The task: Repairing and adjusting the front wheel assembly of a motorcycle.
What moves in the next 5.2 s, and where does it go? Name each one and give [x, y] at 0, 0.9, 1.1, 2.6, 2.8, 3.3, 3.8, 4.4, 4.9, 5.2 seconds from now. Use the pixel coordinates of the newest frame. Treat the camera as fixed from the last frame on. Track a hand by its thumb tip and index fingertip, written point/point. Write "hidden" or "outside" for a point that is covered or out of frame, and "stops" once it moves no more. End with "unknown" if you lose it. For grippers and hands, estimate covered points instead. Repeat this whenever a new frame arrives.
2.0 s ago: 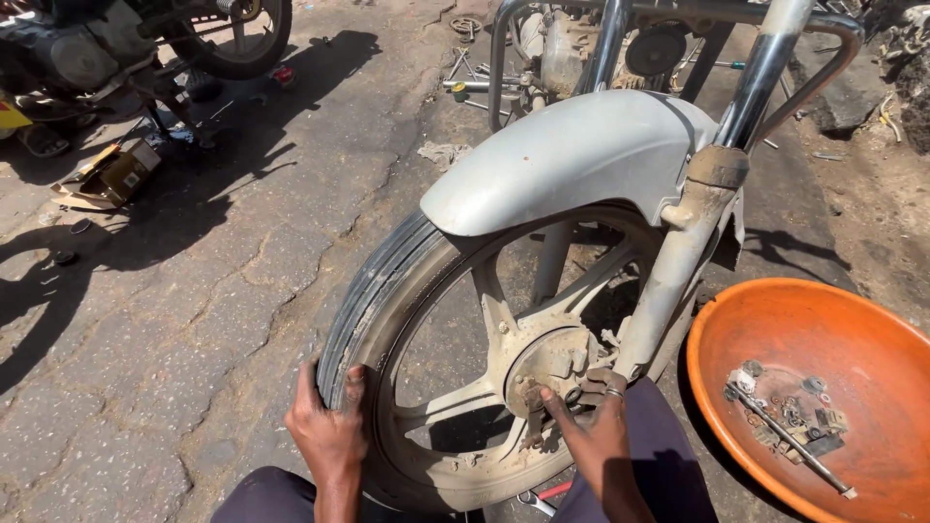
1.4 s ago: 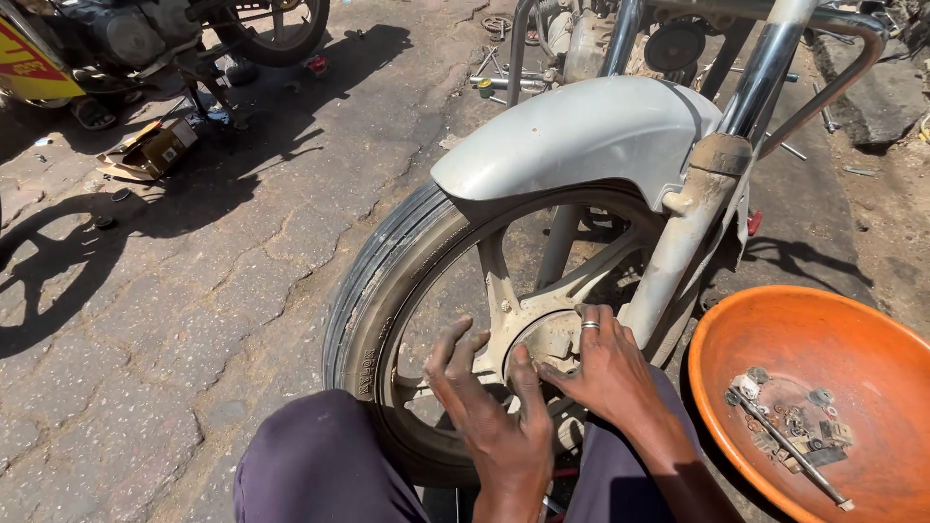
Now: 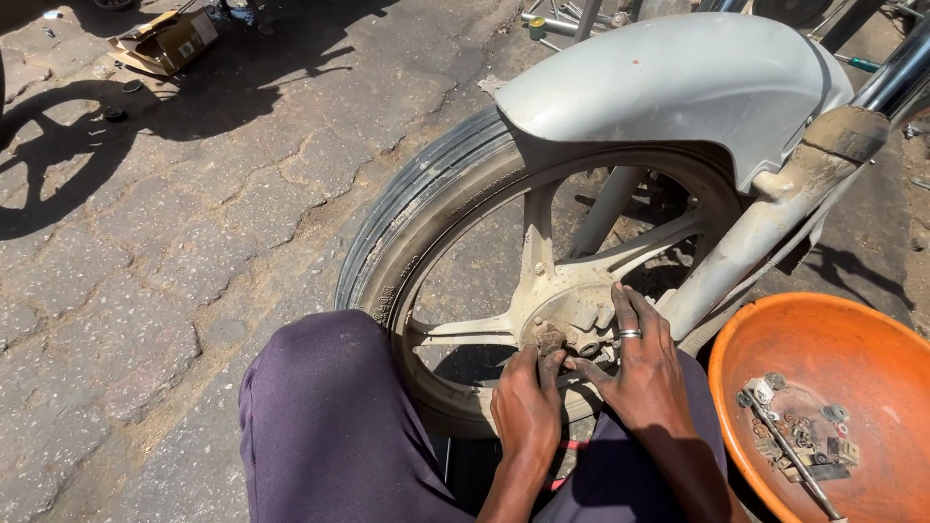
left hand: [555, 356]/[539, 357] [560, 333]/[554, 358] [551, 334]/[568, 358] [546, 352]/[525, 358] [544, 350]/[515, 356] [539, 348]/[542, 370] [541, 343]/[543, 366] [550, 350]/[545, 360] [540, 342]/[532, 339] [541, 343]/[531, 339]
right hand: [576, 368]/[620, 289] [577, 369]/[620, 305] [579, 363]/[615, 302] [612, 288]/[635, 282] [615, 287]/[636, 288] [618, 280]/[640, 270] [619, 273]/[631, 271] [611, 278]/[634, 268] [609, 285]/[628, 277] [608, 283]/[632, 266]

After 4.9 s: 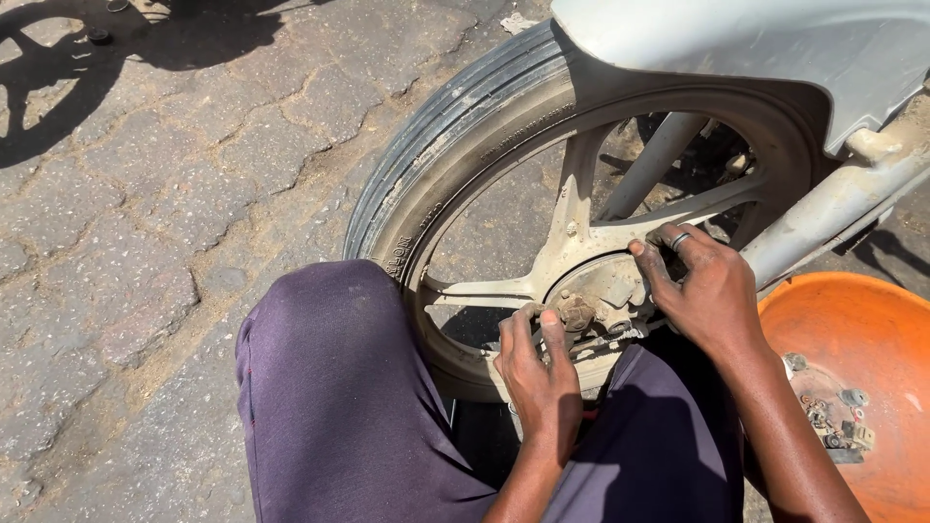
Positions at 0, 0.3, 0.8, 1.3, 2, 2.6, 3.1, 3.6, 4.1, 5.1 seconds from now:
round drum brake plate with lever: [599, 298] [593, 292] [599, 283] [602, 293] [611, 298] [606, 288] [595, 294] [593, 289] [591, 288] [619, 280]
grey brake and speedometer cables: [850, 235] [850, 235] [850, 235] [850, 235] [850, 235] [850, 235] [850, 235] [850, 235] [850, 235] [830, 200]
left hand: [552, 314]/[542, 308] [553, 315]/[540, 308] [556, 338]/[542, 306] [546, 332]/[541, 306] [550, 325]/[544, 304] [563, 337]/[543, 332] [547, 342]/[550, 351] [540, 339]/[549, 348] [541, 342]/[533, 346] [600, 295]/[582, 323]
right hand: [634, 248]/[657, 239] [632, 245]/[662, 226] [629, 248]/[657, 228] [623, 253]/[658, 233] [636, 245]/[664, 249] [632, 340]/[612, 336] [651, 331]/[640, 330] [656, 328]/[650, 335] [654, 330]/[647, 331] [751, 256]/[725, 243]

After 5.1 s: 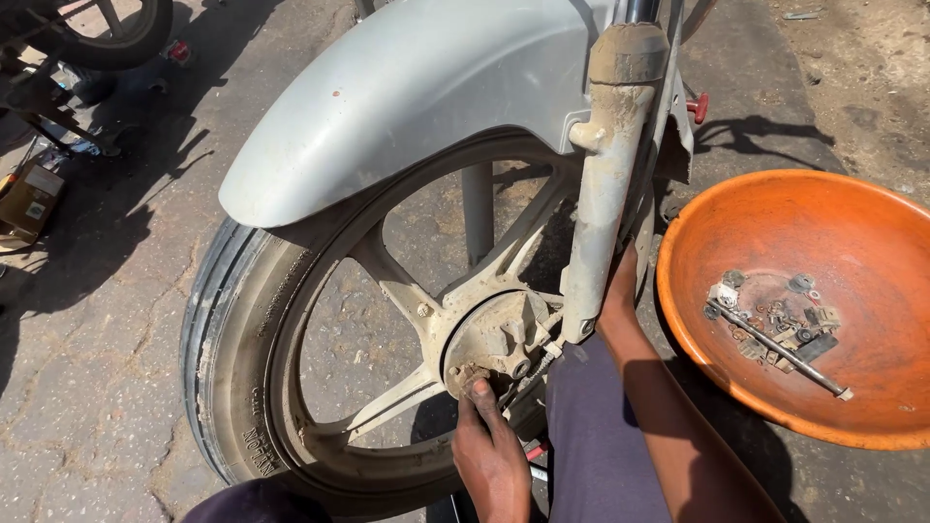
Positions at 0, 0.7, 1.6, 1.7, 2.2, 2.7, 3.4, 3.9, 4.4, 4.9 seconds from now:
motorcycle front wheel with tyre: [450, 323] [458, 342] [442, 336] [436, 354] [407, 412] [386, 446] [380, 465] [381, 475] [374, 475] [430, 392]
round drum brake plate with lever: [498, 343] [504, 363] [492, 358] [487, 374] [465, 426] [442, 464] [434, 486] [435, 493] [426, 489] [487, 407]
left hand: [476, 376]/[492, 396] [486, 404]/[483, 400] [480, 404]/[489, 433] [469, 433]/[461, 442] [285, 461]/[153, 418] [271, 480]/[144, 432] [290, 475]/[140, 442] [300, 472]/[151, 438] [295, 471]/[148, 436] [282, 414]/[159, 378]
right hand: [624, 240]/[604, 233] [611, 243]/[631, 228] [549, 223]/[564, 229] [547, 227]/[562, 228] [539, 232]/[552, 228] [538, 243]/[552, 234] [549, 241]/[556, 235] [530, 244]/[558, 231] [541, 244]/[558, 237] [587, 344]/[627, 291]

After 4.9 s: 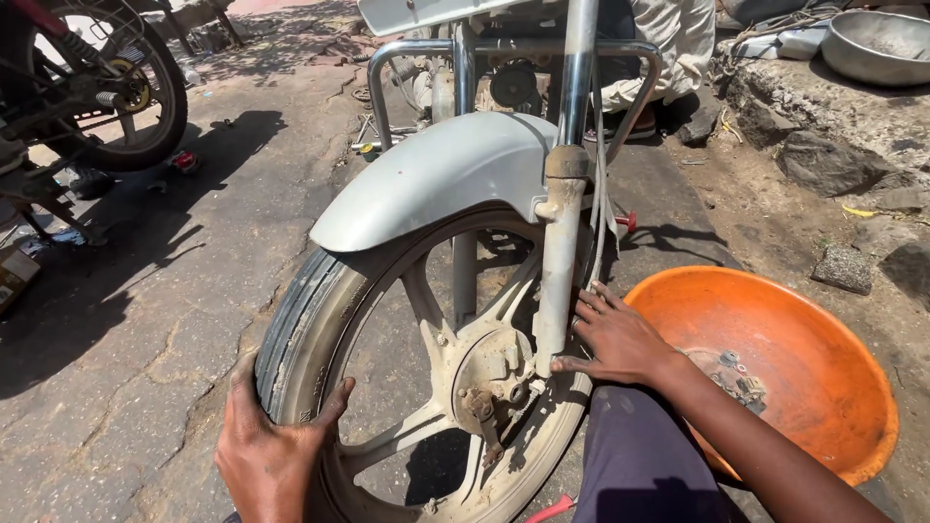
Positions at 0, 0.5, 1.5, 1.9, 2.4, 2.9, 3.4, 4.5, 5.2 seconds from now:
grey brake and speedometer cables: [600, 232] [600, 232] [600, 232] [600, 232] [600, 232] [600, 232] [616, 249] [606, 275] [615, 258]
left hand: [348, 387]/[255, 362] [347, 377]/[266, 345] [359, 391]/[282, 361] [335, 388]/[259, 355] [327, 386]/[257, 353] [326, 399]/[263, 354] [342, 379]/[264, 365] [344, 371]/[275, 358] [345, 372]/[278, 354]
right hand: [554, 352]/[577, 317] [554, 366]/[577, 334] [583, 312]/[584, 317] [600, 309]/[591, 320] [596, 304]/[568, 308] [599, 286]/[581, 294] [579, 309]/[604, 299] [607, 309]/[592, 325] [599, 280]/[596, 293]

